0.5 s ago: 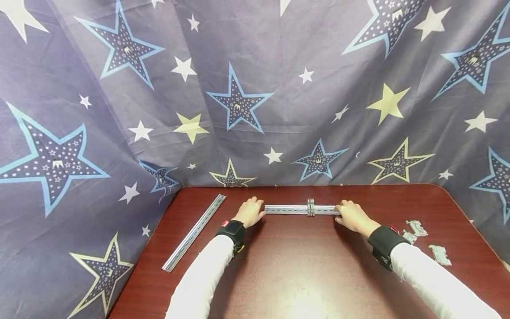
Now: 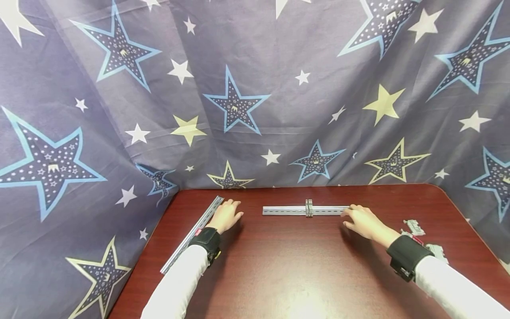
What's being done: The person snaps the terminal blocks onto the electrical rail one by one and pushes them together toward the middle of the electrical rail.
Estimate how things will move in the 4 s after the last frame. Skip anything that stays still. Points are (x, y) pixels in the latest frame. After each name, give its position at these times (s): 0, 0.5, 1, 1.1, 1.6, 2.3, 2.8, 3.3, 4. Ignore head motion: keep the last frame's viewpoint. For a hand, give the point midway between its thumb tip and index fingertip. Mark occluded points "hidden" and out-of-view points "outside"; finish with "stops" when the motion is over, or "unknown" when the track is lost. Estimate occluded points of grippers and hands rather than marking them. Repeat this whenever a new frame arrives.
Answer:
silver slotted DIN rail: (194, 233) (194, 233) (194, 233) (194, 233) (194, 233) (194, 233) (194, 233) (196, 232) (220, 221)
left hand: (232, 207) (213, 216) (197, 228) (195, 229) (187, 237) (183, 241) (182, 241) (183, 240) (206, 229)
right hand: (333, 219) (340, 234) (350, 250) (352, 252) (357, 260) stops

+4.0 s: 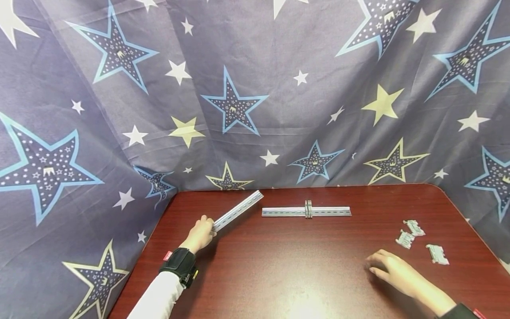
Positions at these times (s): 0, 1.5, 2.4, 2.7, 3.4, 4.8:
silver slotted DIN rail: (219, 223) (276, 238) (282, 245) stops
left hand: (205, 231) (252, 243) (258, 249) (258, 248) (251, 246) (239, 249)
right hand: (356, 265) (355, 265) (352, 265) (349, 263) (331, 250) (306, 242)

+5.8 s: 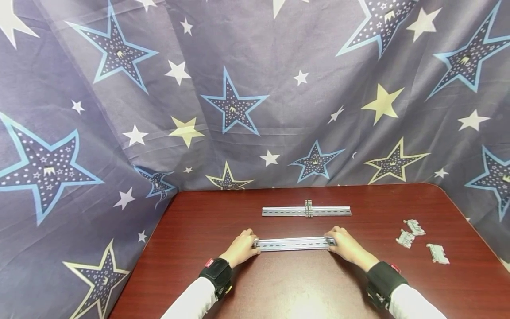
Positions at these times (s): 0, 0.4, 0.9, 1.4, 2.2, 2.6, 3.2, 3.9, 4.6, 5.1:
silver slotted DIN rail: (295, 244) (302, 243) (309, 243) stops
left hand: (250, 246) (256, 245) (263, 244) stops
right hand: (316, 241) (323, 241) (331, 242) (334, 242) (333, 241) (333, 241) (356, 230) (390, 228) (396, 234) (398, 234)

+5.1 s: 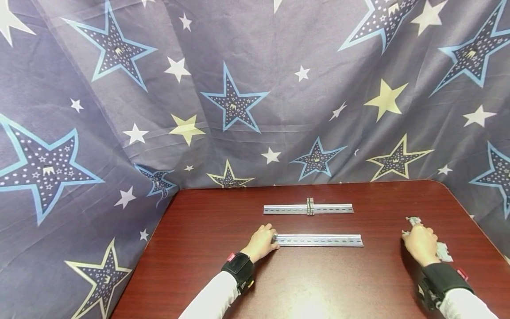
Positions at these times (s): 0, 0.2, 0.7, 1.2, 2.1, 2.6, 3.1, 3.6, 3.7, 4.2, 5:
gray terminal block: (408, 236) (408, 235) (406, 234) (403, 234) (394, 233) (380, 230) (366, 228) (352, 228) (348, 228) (329, 229) (305, 234)
right hand: (400, 233) (400, 233) (393, 230) (391, 231) (384, 228) (370, 225) (356, 223) (342, 223) (338, 223) (320, 225) (297, 230)

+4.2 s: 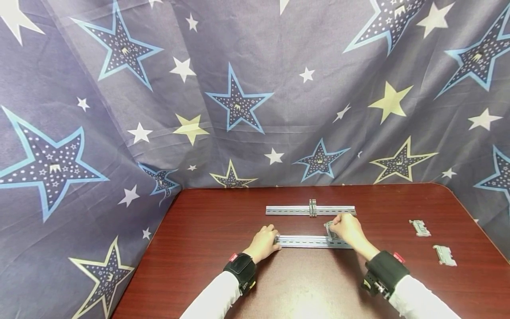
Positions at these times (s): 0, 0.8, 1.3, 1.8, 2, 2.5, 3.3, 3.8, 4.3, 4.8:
gray terminal block: (331, 230) (308, 236) (301, 239) (295, 240) (294, 240) (291, 241) hidden hidden (291, 240) (290, 240)
right hand: (323, 226) (299, 231) (292, 232) (286, 235) (285, 235) (284, 234) (280, 230) stops

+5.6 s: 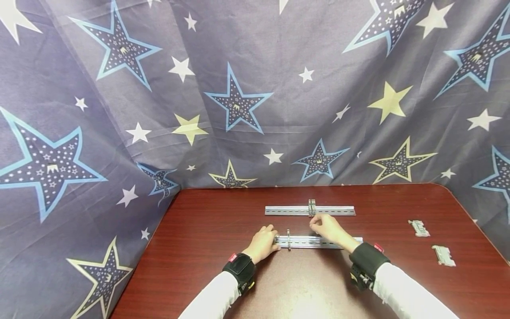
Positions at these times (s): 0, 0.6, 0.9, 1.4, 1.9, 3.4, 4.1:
right hand: (301, 224) (331, 219) (345, 220) (361, 218) (378, 216) (402, 222) (409, 228)

